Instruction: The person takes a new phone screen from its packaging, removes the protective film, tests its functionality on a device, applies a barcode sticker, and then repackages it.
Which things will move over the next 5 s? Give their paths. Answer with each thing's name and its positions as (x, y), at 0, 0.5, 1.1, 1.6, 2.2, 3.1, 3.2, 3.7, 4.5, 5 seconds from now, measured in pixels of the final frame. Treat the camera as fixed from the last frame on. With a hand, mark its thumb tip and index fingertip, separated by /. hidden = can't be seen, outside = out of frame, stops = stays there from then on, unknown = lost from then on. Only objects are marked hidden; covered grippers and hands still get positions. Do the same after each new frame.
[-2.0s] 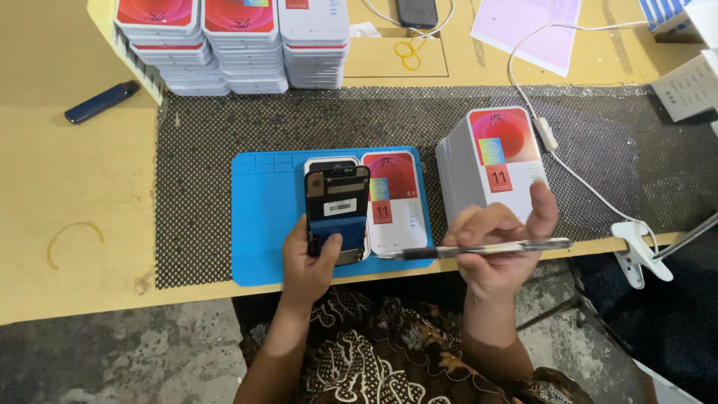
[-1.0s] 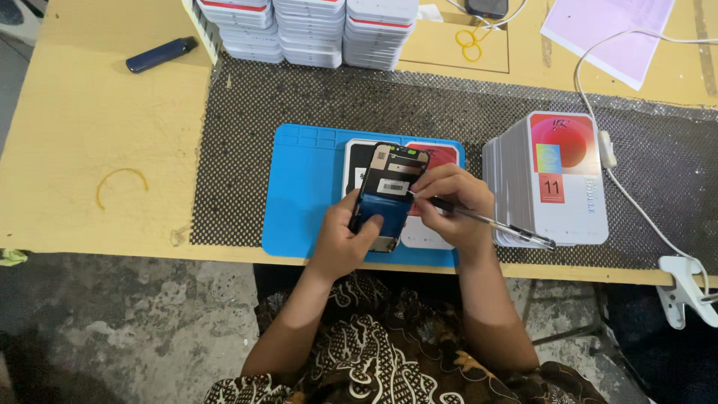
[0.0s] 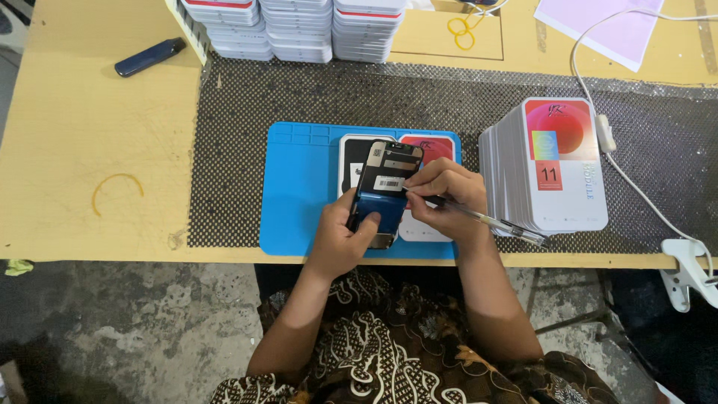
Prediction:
black phone screen: (385, 194) (385, 194) (385, 194) (384, 193) (372, 187) (368, 186) (365, 184) (333, 177) (370, 183) (368, 185)
clear pen with black grip: (476, 214) (476, 215) (477, 217) (477, 218) (455, 213) (473, 175) (468, 181) stops
left hand: (379, 215)/(389, 207) (380, 218)/(390, 208) (381, 217)/(390, 207) (381, 217)/(390, 209) (368, 210)/(373, 189) (349, 211)/(357, 174) (345, 211)/(356, 173) (312, 232)/(329, 168) (344, 202)/(348, 177) (350, 203)/(351, 180)
right hand: (402, 197)/(414, 202) (403, 196)/(415, 203) (403, 196)/(416, 203) (404, 196)/(415, 203) (428, 203)/(442, 204) (449, 221)/(464, 197) (433, 228)/(442, 196) (356, 248)/(359, 207) (386, 232)/(389, 205) (389, 230)/(391, 202)

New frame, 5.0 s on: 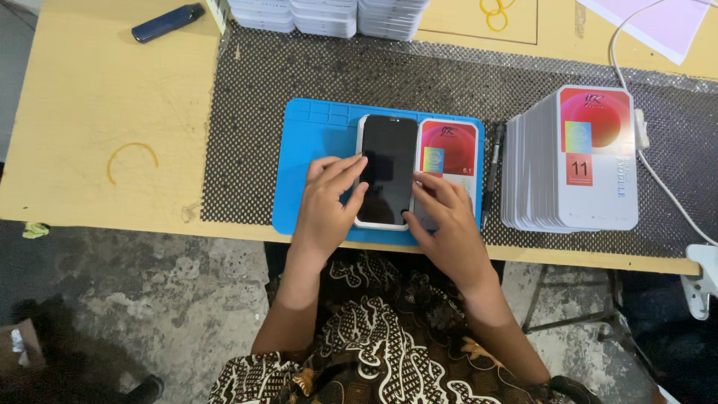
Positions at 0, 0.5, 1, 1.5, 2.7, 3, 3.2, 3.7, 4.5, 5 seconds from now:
red and white box lid: (447, 175) (447, 175) (447, 175) (446, 176) (378, 176) (382, 177) (383, 177) (382, 178) (382, 180) (493, 172)
white box tray: (385, 173) (385, 173) (385, 173) (385, 173) (385, 173) hidden hidden hidden (384, 181) (513, 172)
left hand: (366, 188)/(369, 164) (363, 197)/(364, 183) (387, 219)/(391, 192) (386, 217)/(390, 191) (372, 246)/(360, 189) (370, 241)/(364, 194) (372, 238)/(368, 195) (375, 244)/(366, 192) (375, 245)/(365, 188) (474, 261)/(481, 204)
right hand: (404, 219)/(408, 190) (405, 225)/(392, 200) (408, 229)/(394, 202) (432, 245)/(430, 212) (371, 242)/(378, 242) (375, 241)/(380, 243) (388, 235)/(389, 221) (401, 224)/(405, 193) (400, 224)/(408, 183) (502, 248)/(546, 199)

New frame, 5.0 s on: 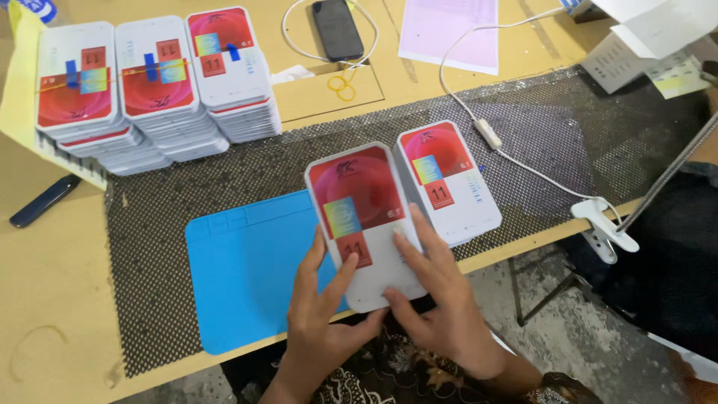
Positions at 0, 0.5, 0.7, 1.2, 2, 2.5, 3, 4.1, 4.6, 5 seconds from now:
red and white box lid: (366, 227) (446, 185) (446, 185) (445, 188) (327, 231) (312, 265) (321, 266) (339, 257) (310, 269) (303, 271)
white box tray: (366, 229) (446, 187) (446, 187) (444, 191) (325, 227) (310, 259) (319, 260) (334, 253) (307, 263) (300, 264)
stack of red and white boxes: (447, 186) (447, 186) (436, 194) (438, 195) (325, 179) (308, 207) (312, 209) (314, 206) (307, 212) (301, 217)
left hand: (383, 310)/(355, 264) (466, 263)/(421, 197) (440, 240)/(397, 193) (437, 219)/(400, 191) (306, 279)/(257, 180) (294, 288)/(230, 206) (312, 298)/(238, 196) (257, 243)/(244, 190) (310, 300)/(247, 196) (308, 300)/(247, 195)
right hand: (391, 293)/(398, 241) (470, 220)/(476, 176) (498, 186)/(466, 165) (478, 193)/(444, 196) (360, 252)/(354, 177) (331, 279)/(311, 243) (337, 295)/(324, 247) (332, 279)/(339, 195) (335, 290)/(323, 205) (333, 185)/(322, 167)

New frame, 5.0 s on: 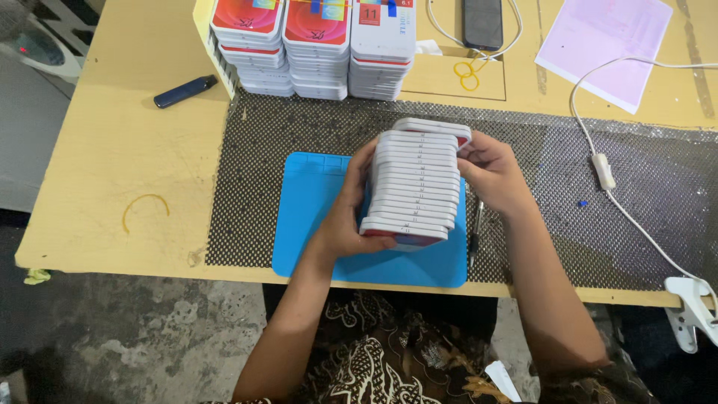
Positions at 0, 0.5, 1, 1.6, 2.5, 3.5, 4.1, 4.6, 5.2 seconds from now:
red and white box lid: (403, 236) (403, 235) (403, 232) (404, 229) (381, 261) (397, 223) (402, 239) (400, 263) (400, 243)
white box tray: (404, 229) (403, 228) (404, 225) (404, 221) (382, 255) (397, 216) (403, 233) (400, 257) (400, 237)
stack of red and white boxes: (412, 186) (414, 186) (414, 183) (414, 182) (404, 216) (413, 185) (415, 201) (414, 223) (413, 205)
smaller bunch of red and white boxes: (434, 132) (483, 130) (425, 130) (438, 129) (449, 122) (440, 131) (431, 139) (428, 146) (438, 140)
left hand: (403, 264)/(379, 149) (403, 262)/(379, 149) (402, 258)/(374, 154) (404, 253)/(380, 151) (385, 268)/(365, 176) (397, 242)/(373, 163) (411, 244)/(379, 168) (413, 265)/(378, 185) (407, 242)/(373, 176)
right hand: (446, 168)/(443, 147) (508, 143)/(508, 130) (462, 152)/(446, 146) (462, 154)/(452, 138) (478, 122)/(487, 95) (459, 153)/(453, 127) (456, 148)/(457, 127) (433, 169)/(468, 111) (459, 161)/(471, 121)

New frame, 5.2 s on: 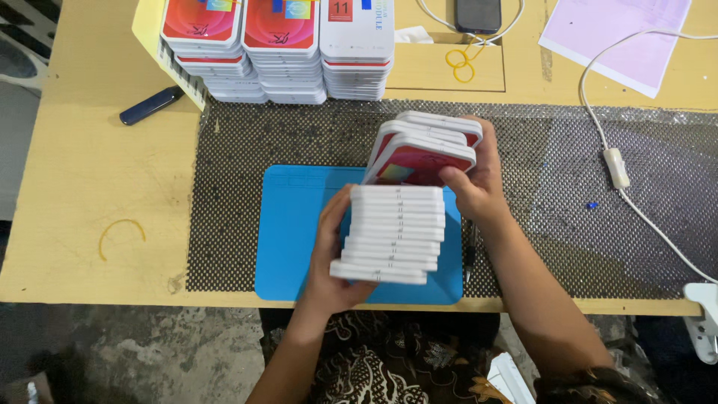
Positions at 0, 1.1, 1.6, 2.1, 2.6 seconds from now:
red and white box lid: (378, 277) (369, 267) (385, 277) (368, 266) (304, 205)
white box tray: (378, 270) (369, 260) (385, 270) (370, 258) (305, 207)
stack of red and white boxes: (393, 233) (395, 223) (396, 246) (372, 236) (305, 208)
smaller bunch of red and white boxes: (424, 151) (418, 154) (410, 164) (432, 140) (383, 206)
left hand: (386, 276)/(347, 202) (376, 277)/(352, 204) (389, 284)/(360, 218) (374, 280)/(344, 228) (316, 201)/(304, 198)
right hand: (447, 176)/(461, 128) (453, 213)/(440, 137) (412, 218)/(460, 115) (423, 182)/(461, 114) (383, 198)/(389, 170)

